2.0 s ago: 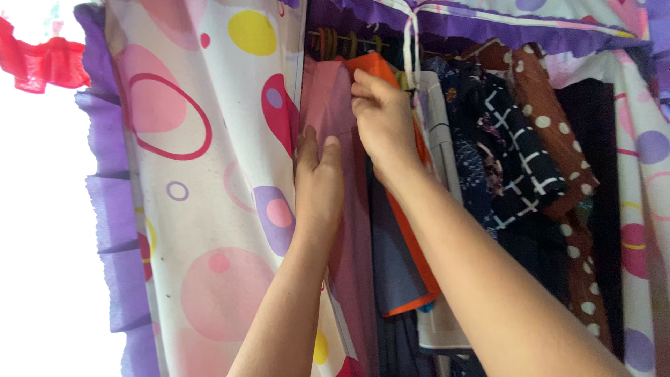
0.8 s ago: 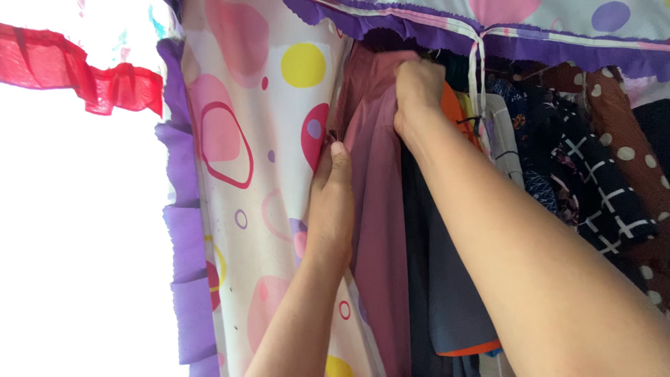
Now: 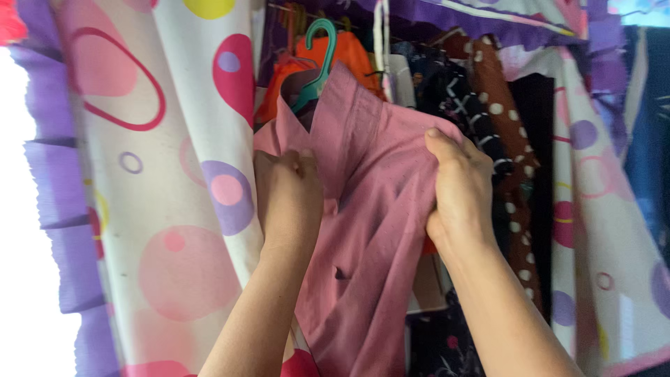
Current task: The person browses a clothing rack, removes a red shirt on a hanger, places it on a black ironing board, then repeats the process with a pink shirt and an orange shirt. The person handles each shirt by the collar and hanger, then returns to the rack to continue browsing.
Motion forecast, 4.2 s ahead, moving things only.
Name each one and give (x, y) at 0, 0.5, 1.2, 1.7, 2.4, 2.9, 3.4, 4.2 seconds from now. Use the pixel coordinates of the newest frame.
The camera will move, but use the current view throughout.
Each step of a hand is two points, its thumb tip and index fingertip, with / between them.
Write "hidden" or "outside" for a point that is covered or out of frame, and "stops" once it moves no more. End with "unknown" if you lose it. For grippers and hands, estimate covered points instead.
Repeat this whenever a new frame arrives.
pink collared shirt on teal hanger: (361, 230) (424, 276) (455, 328) outside outside outside hidden hidden
left hand: (307, 156)/(297, 165) (336, 176)/(328, 142) (382, 202)/(379, 183) (448, 238)/(435, 199) outside outside outside unknown
right hand: (434, 134)/(422, 124) (556, 182)/(539, 168) (555, 239)/(562, 186) (565, 274)/(580, 225) outside unknown

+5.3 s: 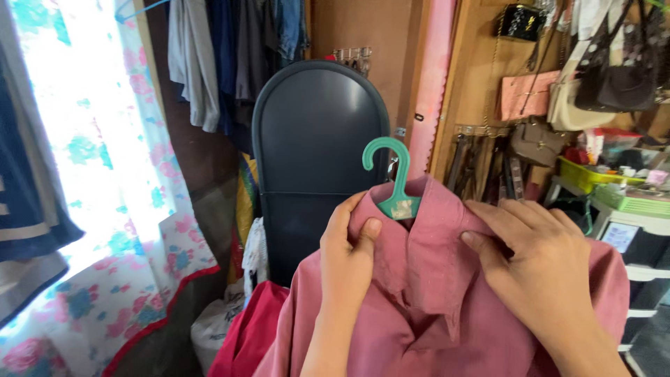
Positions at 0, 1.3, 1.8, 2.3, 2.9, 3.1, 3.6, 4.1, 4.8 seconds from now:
pink collared shirt on teal hanger: (419, 314) outside (287, 368) (284, 325) (290, 299) (300, 293) (314, 277) (322, 273) (329, 285)
left hand: (378, 220)/(366, 195) (276, 300)/(259, 268) (255, 292)/(244, 264) (258, 279)/(249, 256) (273, 264)/(269, 246) (285, 259)/(281, 242) (301, 243)/(299, 229) (309, 243)/(308, 230) (315, 257)/(316, 244)
right hand: (467, 239)/(475, 206) (367, 309)/(375, 275) (331, 302)/(338, 276) (314, 286)/(323, 267) (318, 275)/(326, 260) (327, 272)/(335, 257) (340, 255)/(346, 244) (345, 253)/(351, 244) (349, 267)/(353, 261)

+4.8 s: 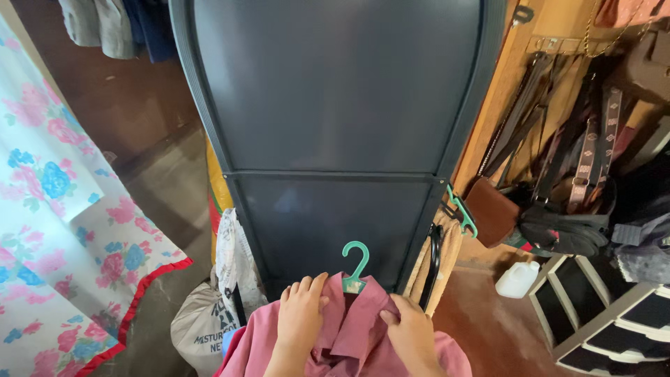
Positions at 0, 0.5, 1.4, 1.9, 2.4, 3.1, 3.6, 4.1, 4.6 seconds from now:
pink collared shirt on teal hanger: (351, 343) (350, 349) (344, 349) (318, 360) (318, 360) outside (329, 364) (325, 362) (323, 354)
left hand: (326, 300)/(325, 275) (331, 330)/(321, 303) (319, 335)/(314, 314) (283, 351)/(276, 334) outside/(236, 362) outside/(250, 364) (256, 356)/(248, 329) (256, 342)/(259, 329) (267, 322)/(261, 298)
right hand: (383, 311)/(390, 297) (381, 323)/(388, 311) (379, 320)/(383, 305) (334, 335)/(332, 322) (304, 375)/(300, 352) (396, 350)/(396, 336) (394, 354)/(394, 335) (388, 359)/(393, 334) (388, 322)/(397, 303)

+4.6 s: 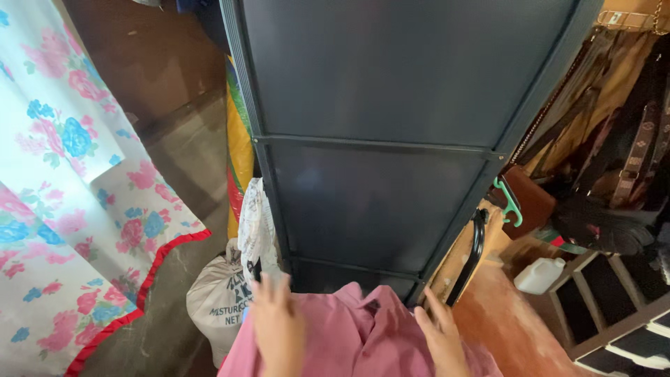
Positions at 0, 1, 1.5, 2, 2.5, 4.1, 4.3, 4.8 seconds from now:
pink collared shirt on teal hanger: (351, 339) outside stops
left hand: (290, 302)/(285, 275) (286, 357)/(292, 332) outside/(248, 362) outside outside outside outside outside
right hand: (418, 311)/(428, 290) (381, 348)/(371, 326) outside/(313, 357) outside/(278, 374) outside/(268, 369) outside outside outside

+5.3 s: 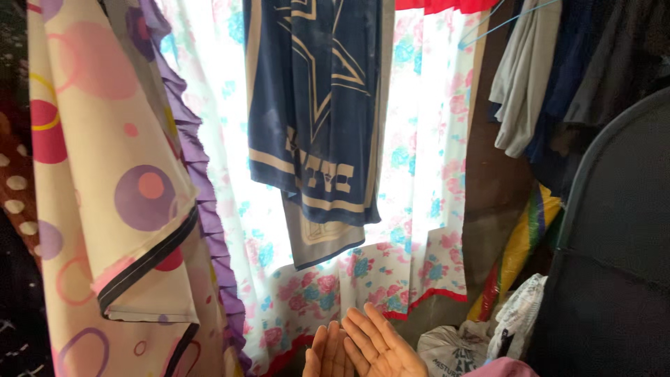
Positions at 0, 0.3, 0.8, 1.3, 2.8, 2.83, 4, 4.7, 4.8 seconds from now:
left hand: (306, 356)/(322, 332) (295, 355)/(312, 330) (210, 373)/(228, 340) outside outside outside unknown
right hand: (393, 328)/(367, 308) (382, 325)/(357, 305) (306, 312)/(281, 297) (223, 340)/(195, 326) outside outside outside unknown

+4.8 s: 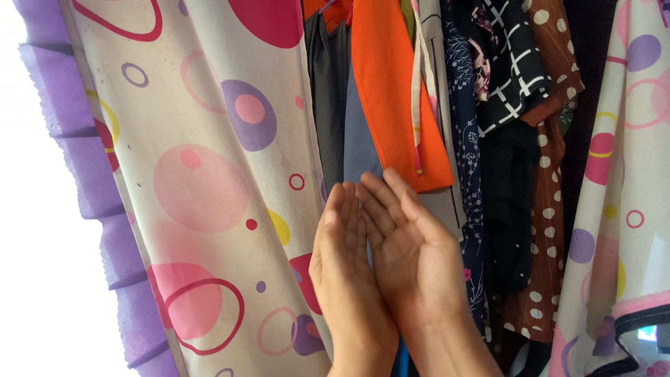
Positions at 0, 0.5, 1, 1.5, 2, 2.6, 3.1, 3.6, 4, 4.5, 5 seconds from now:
orange and gray shirt on hanger: (387, 110) (387, 110) (387, 110) (387, 110) (387, 110) (387, 110) (370, 106) (366, 105) (373, 112) (371, 119) (375, 127)
dark gray trousers on hanger: (329, 120) (329, 120) (329, 120) (329, 138) (338, 130) (313, 110) (299, 90) (284, 68) (286, 63) (289, 63) (294, 67)
left hand: (328, 218)/(342, 189) (331, 158)/(341, 133) (327, 96)/(327, 80) (282, 84)/(262, 73) (321, 85)/(307, 69) (354, 62)/(337, 49) (329, 67)/(304, 46) (316, 70)/(298, 50) (324, 73)/(303, 51) (326, 76)/(307, 53) (321, 59)/(309, 46)
right hand: (411, 195)/(384, 170) (396, 138)/(376, 118) (363, 86)/(351, 67) (365, 65)/(371, 42) (364, 28)/outside (369, 8)/outside outside outside outside outside outside

